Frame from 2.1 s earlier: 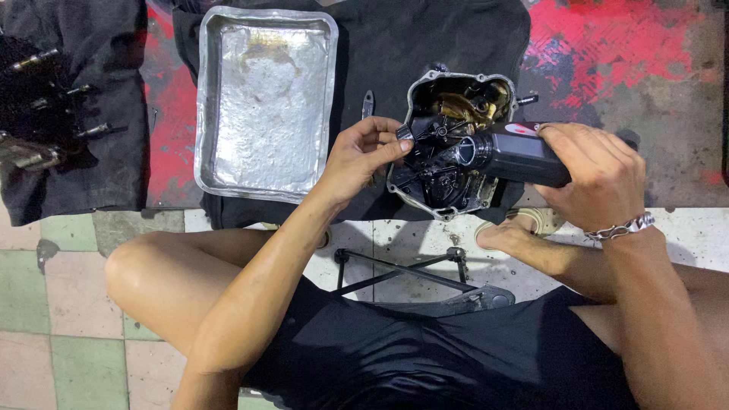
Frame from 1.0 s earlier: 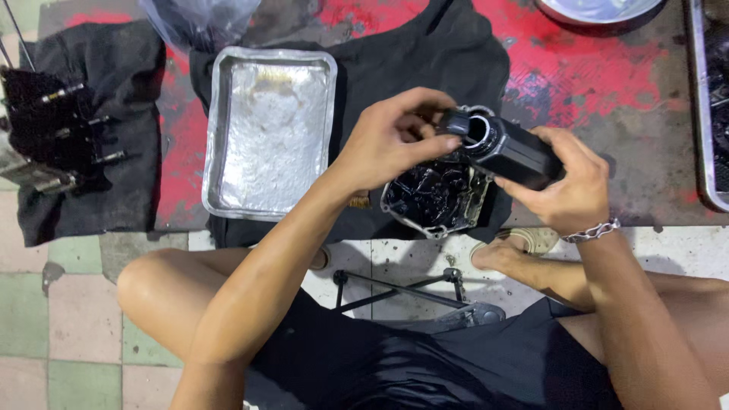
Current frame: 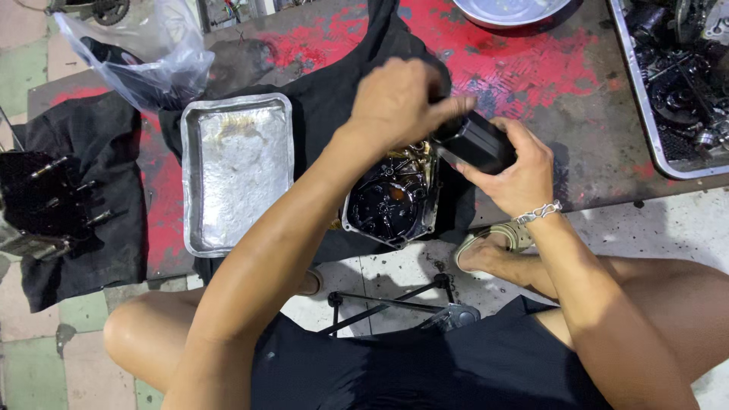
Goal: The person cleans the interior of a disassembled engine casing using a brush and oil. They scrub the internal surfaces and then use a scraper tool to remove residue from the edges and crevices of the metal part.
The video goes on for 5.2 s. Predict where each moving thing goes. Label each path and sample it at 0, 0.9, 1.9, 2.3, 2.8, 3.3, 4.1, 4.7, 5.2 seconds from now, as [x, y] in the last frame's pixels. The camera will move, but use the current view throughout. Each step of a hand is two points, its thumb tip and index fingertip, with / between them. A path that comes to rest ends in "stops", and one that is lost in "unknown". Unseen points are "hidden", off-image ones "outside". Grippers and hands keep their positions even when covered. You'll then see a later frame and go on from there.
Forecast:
black oil bottle: [478, 141] [477, 134] [410, 171] stops
black bottle cap: [442, 107] [484, 104] [408, 157] stops
dark-handled brush: [295, 217] [295, 217] [289, 224] [324, 207] [315, 215] [309, 216] [316, 213] [321, 221] [317, 216]
metal engine casing: [392, 189] [392, 189] [392, 189] [359, 201] [368, 202] [368, 199] [368, 203] [375, 206] [375, 198]
left hand: [465, 107]/[431, 99] [335, 120]/[324, 107] [335, 223]/[335, 205] [323, 231]/[318, 222] [326, 226]/[327, 216] [330, 225]/[330, 216] [328, 227]/[328, 216] [333, 231]/[331, 222] [335, 222]/[334, 215]
right hand: [459, 165]/[490, 127] [472, 144]/[507, 114] [342, 226]/[347, 211] [360, 208]/[365, 208] [359, 219]/[358, 211] [351, 220]/[354, 212] [353, 216]/[357, 215] [354, 221]/[362, 221] [348, 220]/[351, 216]

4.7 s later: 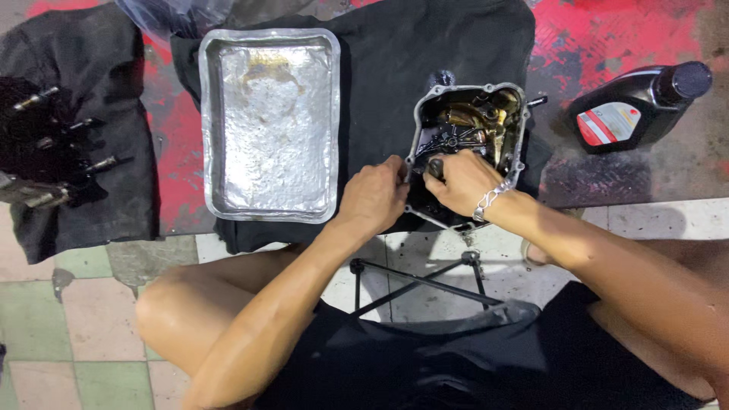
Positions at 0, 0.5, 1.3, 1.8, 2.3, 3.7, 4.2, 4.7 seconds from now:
dark-handled brush: [434, 169] [431, 162] [425, 183] [433, 197] [432, 199] [447, 191] [442, 179] [445, 178]
right hand: [425, 174]/[431, 174] [419, 172]/[420, 169] [440, 190]/[425, 180] [432, 204]/[428, 199] [446, 205]/[425, 196] [454, 199]/[450, 196] [442, 186]/[438, 174] [444, 186]/[444, 172]

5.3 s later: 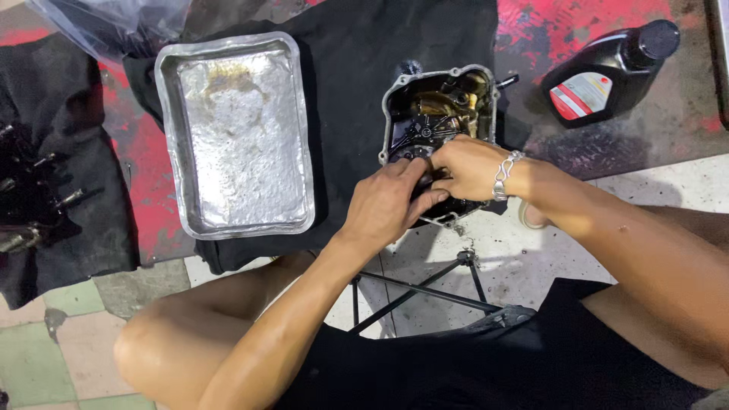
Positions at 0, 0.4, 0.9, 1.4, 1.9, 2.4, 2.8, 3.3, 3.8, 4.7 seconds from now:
dark-handled brush: [429, 179] [414, 177] [420, 176] [425, 198] [424, 195] [423, 204] [414, 179] [425, 177] [429, 179] [432, 165]
metal engine casing: [440, 145] [440, 145] [445, 158] [441, 161] [431, 165] [423, 165] [423, 162] [426, 164] [431, 168] [434, 170]
left hand: [440, 195]/[423, 171] [434, 180]/[424, 174] [439, 185]/[434, 188] [437, 218]/[436, 206] [435, 217]/[436, 205] [431, 220]/[436, 210] [436, 177]/[434, 178] [437, 182]/[434, 181] [436, 182]/[434, 177] [436, 179]/[434, 170]
right hand: [438, 190]/[441, 178] [506, 180]/[499, 166] [492, 176]/[486, 176] [497, 174]/[493, 173] [490, 172]/[488, 168] [486, 170]/[484, 167] [484, 166]/[483, 164] [486, 167]/[483, 163] [485, 168]/[479, 165] [478, 164]/[473, 161]

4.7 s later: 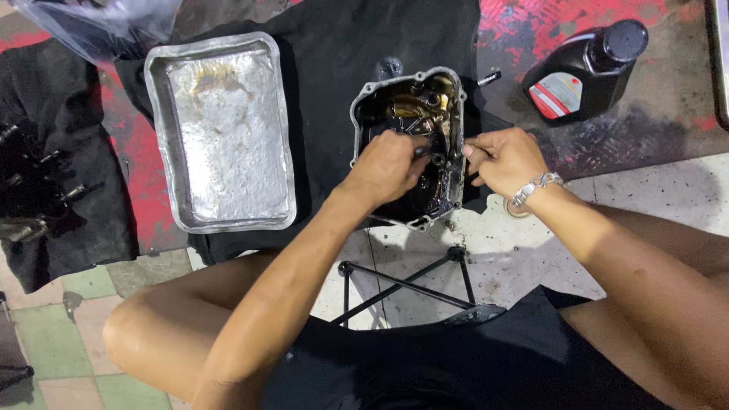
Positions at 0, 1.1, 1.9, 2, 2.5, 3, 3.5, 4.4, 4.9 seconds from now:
dark-handled brush: [420, 150] [420, 128] [417, 118] [417, 117] [416, 111] [400, 112] [389, 116] [383, 128] [380, 155]
left hand: [423, 164]/[423, 156] [425, 135]/[425, 128] [431, 133]/[435, 125] [420, 125]/[424, 118] [409, 124]/[405, 117] [393, 135]/[397, 125] [388, 143]/[388, 132] [392, 135]/[377, 132] [394, 151]/[384, 149]
right hand: [467, 151]/[463, 149] [463, 149]/[461, 147] [457, 147]/[454, 147] [459, 148]/[455, 147] [460, 151]/[456, 151] [459, 151]/[456, 149] [454, 144]/[452, 144] [454, 140]/[451, 138] [451, 137]/[450, 136]

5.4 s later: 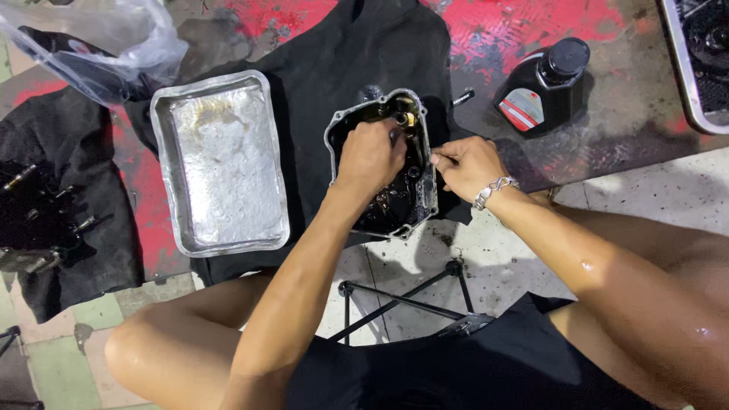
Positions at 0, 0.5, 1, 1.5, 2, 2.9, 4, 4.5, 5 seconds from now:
dark-handled brush: [395, 133] [372, 144] [386, 130] [385, 131] [373, 126] [370, 130] [364, 153] [371, 169] [378, 157]
left hand: [402, 138]/[397, 136] [385, 142]/[382, 133] [385, 164]/[392, 141] [387, 160]/[393, 135] [373, 161]/[379, 140] [368, 165]/[374, 144] [369, 156]/[359, 147] [384, 171]/[383, 166] [385, 163]/[381, 165]

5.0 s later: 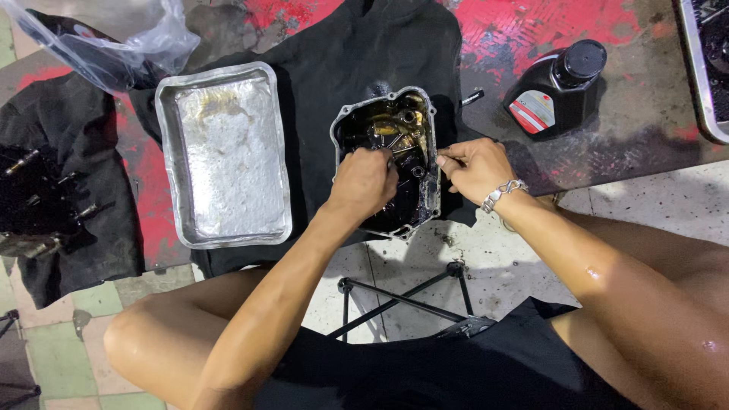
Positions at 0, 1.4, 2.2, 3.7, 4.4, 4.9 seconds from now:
dark-handled brush: [387, 163] [376, 193] [361, 216] [344, 205] [368, 213] [367, 170]
metal engine casing: [386, 162] [421, 150] [383, 147] [324, 134] [418, 152] [379, 155]
left hand: [394, 170]/[390, 171] [366, 191]/[360, 183] [336, 224]/[352, 211] [321, 218]/[340, 204] [373, 209]/[364, 202] [347, 181]/[357, 160]
right hand: [440, 159]/[438, 156] [460, 193]/[447, 177] [436, 140]/[449, 136] [309, 131]/[358, 82] [481, 154]/[476, 152] [370, 183]/[376, 163]

